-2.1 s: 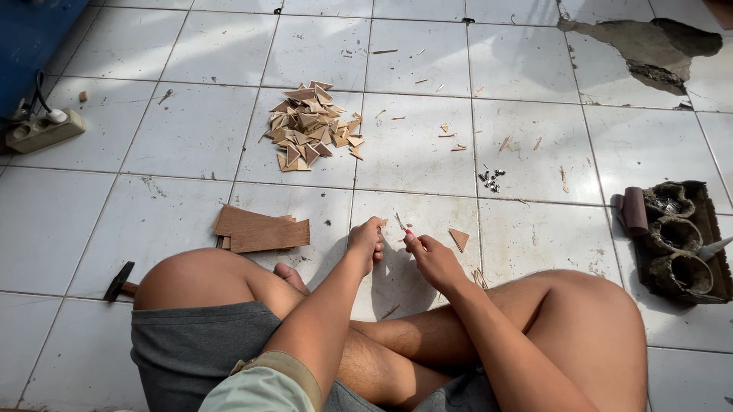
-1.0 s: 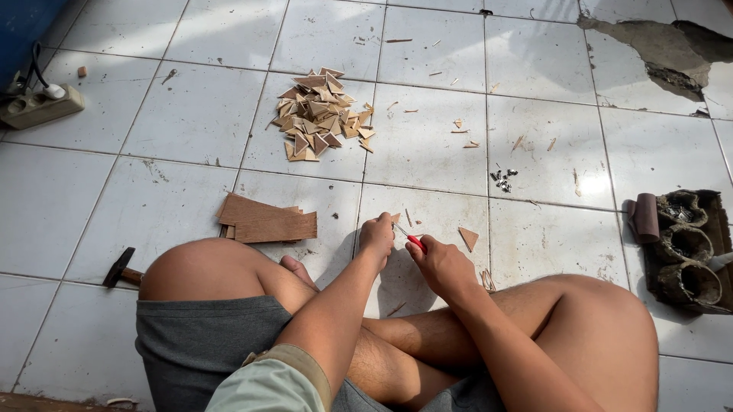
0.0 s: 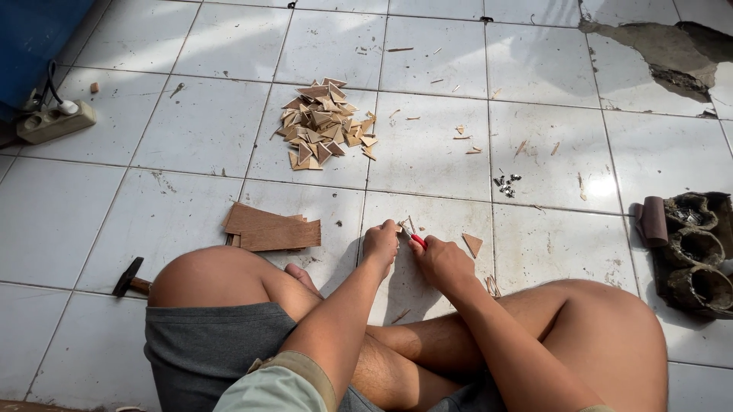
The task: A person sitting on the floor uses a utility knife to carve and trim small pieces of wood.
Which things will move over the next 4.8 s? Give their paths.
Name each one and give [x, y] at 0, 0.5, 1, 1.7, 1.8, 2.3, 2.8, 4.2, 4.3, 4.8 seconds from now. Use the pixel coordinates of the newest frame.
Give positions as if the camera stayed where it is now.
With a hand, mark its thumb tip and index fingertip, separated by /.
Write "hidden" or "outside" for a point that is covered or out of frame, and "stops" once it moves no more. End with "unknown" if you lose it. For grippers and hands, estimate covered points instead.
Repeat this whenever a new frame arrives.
red utility knife: [417, 239] [431, 224] [475, 204] [513, 210] [519, 214] [448, 217] [431, 229] [422, 247] stops
small wooden triangle: [399, 228] [403, 226] [408, 196] [338, 160] stops
small wooden triangle: [472, 244] [472, 244] [477, 235] [484, 222] [489, 225] [427, 227] [400, 219] [396, 227] stops
left hand: [392, 224]/[399, 238] [397, 221]/[396, 235] [406, 197]/[411, 210] [474, 281]/[464, 247] [481, 291]/[475, 256] [421, 217]/[422, 239] [400, 219]/[400, 227] [393, 223]/[391, 232] stops
right hand: [414, 243]/[425, 253] [433, 223]/[430, 248] [458, 205]/[455, 215] [488, 210]/[490, 214] [501, 217]/[498, 223] [432, 224]/[435, 227] [434, 232]/[436, 242] [420, 249]/[429, 265] stops

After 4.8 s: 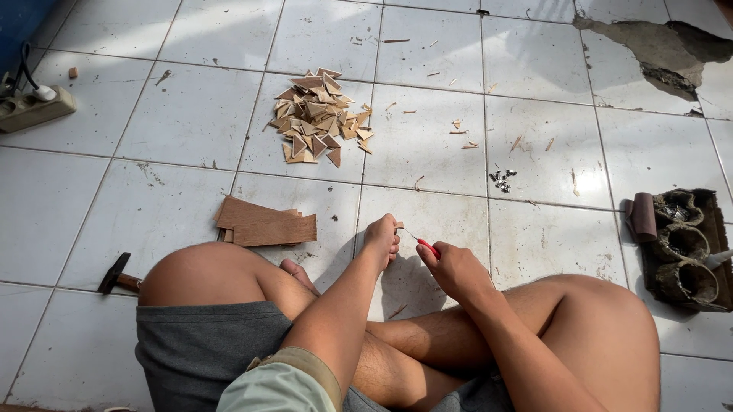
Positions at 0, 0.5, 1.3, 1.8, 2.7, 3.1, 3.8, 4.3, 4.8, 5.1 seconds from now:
red utility knife: [426, 245] [426, 246] [424, 244] [425, 246] [426, 243] [452, 218] [461, 213] [456, 215] [455, 219] [441, 223]
small wooden triangle: [400, 225] [399, 226] [402, 232] [402, 230] [406, 230] [414, 230] [431, 223] [427, 220] [421, 222] [414, 219]
left hand: [395, 221]/[393, 230] [396, 221]/[393, 230] [398, 228]/[392, 237] [399, 225]/[394, 235] [402, 225]/[395, 233] [415, 224]/[410, 229] [431, 215]/[421, 217] [426, 207]/[424, 209] [425, 223]/[415, 213] [420, 217]/[421, 230]
right hand: [423, 248]/[432, 264] [423, 249]/[432, 265] [423, 245]/[432, 264] [421, 247]/[432, 268] [421, 241]/[432, 261] [443, 213]/[435, 235] [447, 215]/[451, 226] [440, 214]/[448, 233] [435, 222]/[439, 231] [428, 232]/[430, 240]

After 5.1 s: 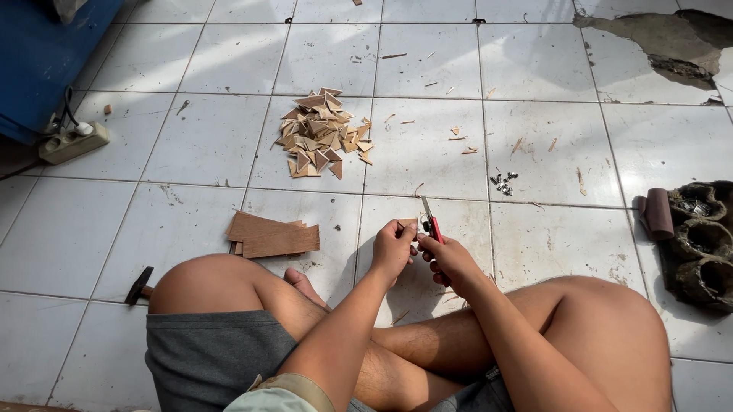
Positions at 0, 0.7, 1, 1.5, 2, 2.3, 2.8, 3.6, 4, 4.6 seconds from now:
red utility knife: [434, 228] [416, 251] [416, 251] [417, 251] [417, 251] [414, 251] [415, 252] [413, 250] [419, 238] [442, 245]
small wooden triangle: [408, 225] [389, 231] [390, 231] [391, 230] [391, 231] [392, 231] [392, 232] [393, 233] [390, 231] hidden
left hand: [413, 223]/[415, 236] [382, 228]/[390, 240] [382, 230]/[391, 239] [382, 230]/[391, 239] [383, 230]/[392, 240] [384, 230]/[393, 240] [382, 231]/[395, 243] [385, 231]/[394, 244] [387, 231]/[394, 242] [368, 212]/[364, 206]
right hand: [421, 238]/[424, 246] [412, 252]/[423, 269] [412, 253]/[424, 269] [412, 253]/[425, 269] [411, 253]/[425, 269] [410, 253]/[424, 270] [412, 251]/[422, 273] [411, 249]/[422, 270] [425, 229]/[420, 259] [441, 219]/[431, 247]

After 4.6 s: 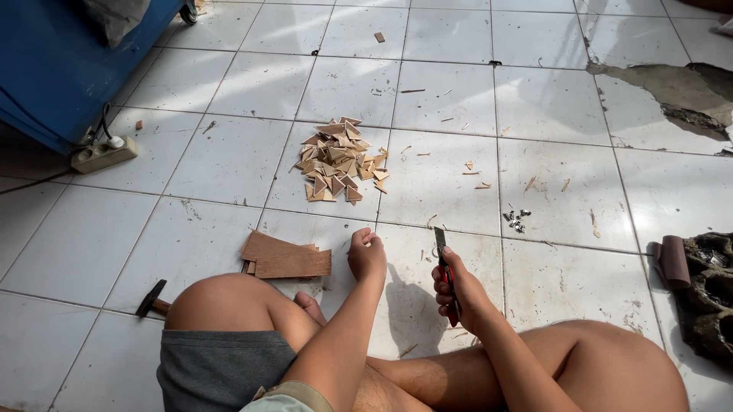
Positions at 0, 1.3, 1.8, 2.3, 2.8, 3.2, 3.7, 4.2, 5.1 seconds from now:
red utility knife: [447, 275] [436, 274] [426, 264] [425, 262] [427, 265] stops
left hand: [373, 238]/[369, 232] [428, 302]/[430, 275] [419, 286]/[419, 270] [419, 284]/[414, 269] [425, 286]/[420, 272] [419, 285]/[416, 271] [418, 283]/[415, 271] [417, 285]/[415, 271] [416, 290]/[415, 275]
right hand: [446, 250]/[435, 276] [435, 267]/[444, 249] [432, 265]/[430, 250] [434, 259]/[429, 246] [439, 240]/[436, 272] [430, 260]/[436, 252] [423, 256]/[436, 255] [430, 249]/[438, 268] [430, 253]/[437, 272]

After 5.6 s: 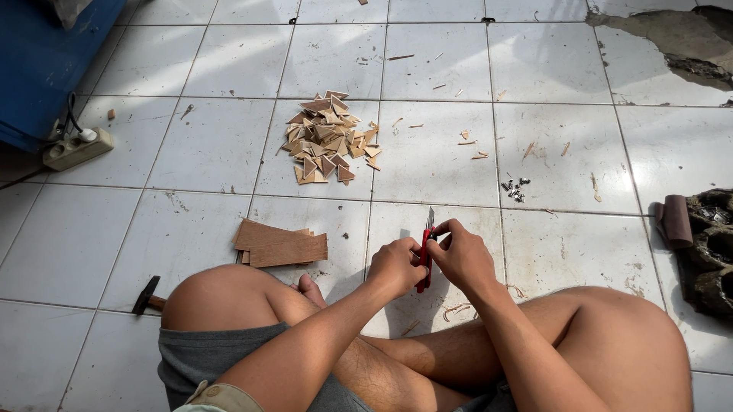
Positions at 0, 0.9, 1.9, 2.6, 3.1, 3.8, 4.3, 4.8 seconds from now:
right hand: [430, 244]/[440, 237] [433, 243]/[441, 243] [436, 232]/[442, 256] [435, 235]/[441, 252] [430, 242]/[442, 239] [429, 242]/[442, 238] [434, 238]/[440, 251] [429, 243]/[440, 242]

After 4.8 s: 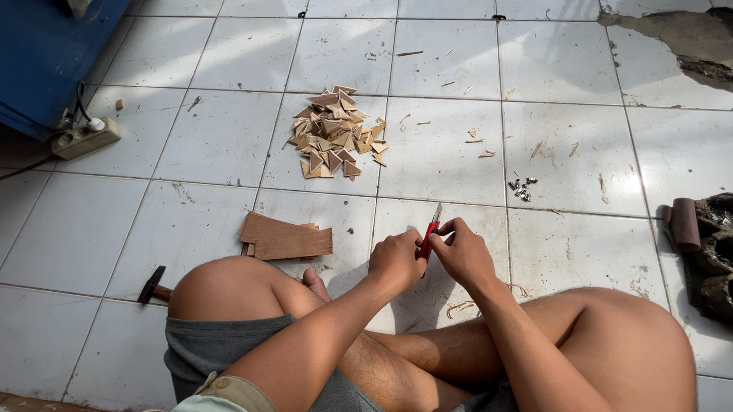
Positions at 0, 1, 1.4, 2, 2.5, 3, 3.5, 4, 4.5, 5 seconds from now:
red utility knife: [429, 238] [430, 238] [431, 239] [430, 240] [437, 237] [442, 266] [341, 250] [436, 254] [466, 237] [444, 230]
brown plywood strip: [294, 244] [294, 244] [294, 244] [294, 244] [294, 244] [294, 244] [296, 247] [376, 245] [417, 233] [424, 227]
left hand: [417, 263]/[416, 246] [417, 264]/[416, 247] [420, 266]/[419, 250] [418, 265]/[417, 249] [419, 267]/[418, 249] [422, 243]/[420, 249] [397, 223]/[401, 234] [396, 219]/[397, 223] [396, 253]/[411, 237] [422, 240]/[421, 226]
right hand: [433, 239]/[443, 238] [433, 237]/[445, 238] [440, 229]/[443, 250] [435, 238]/[444, 244] [428, 233]/[440, 244] [427, 256]/[432, 266] [316, 261]/[333, 255] [410, 255]/[424, 250] [456, 241]/[465, 233] [443, 236]/[449, 245]

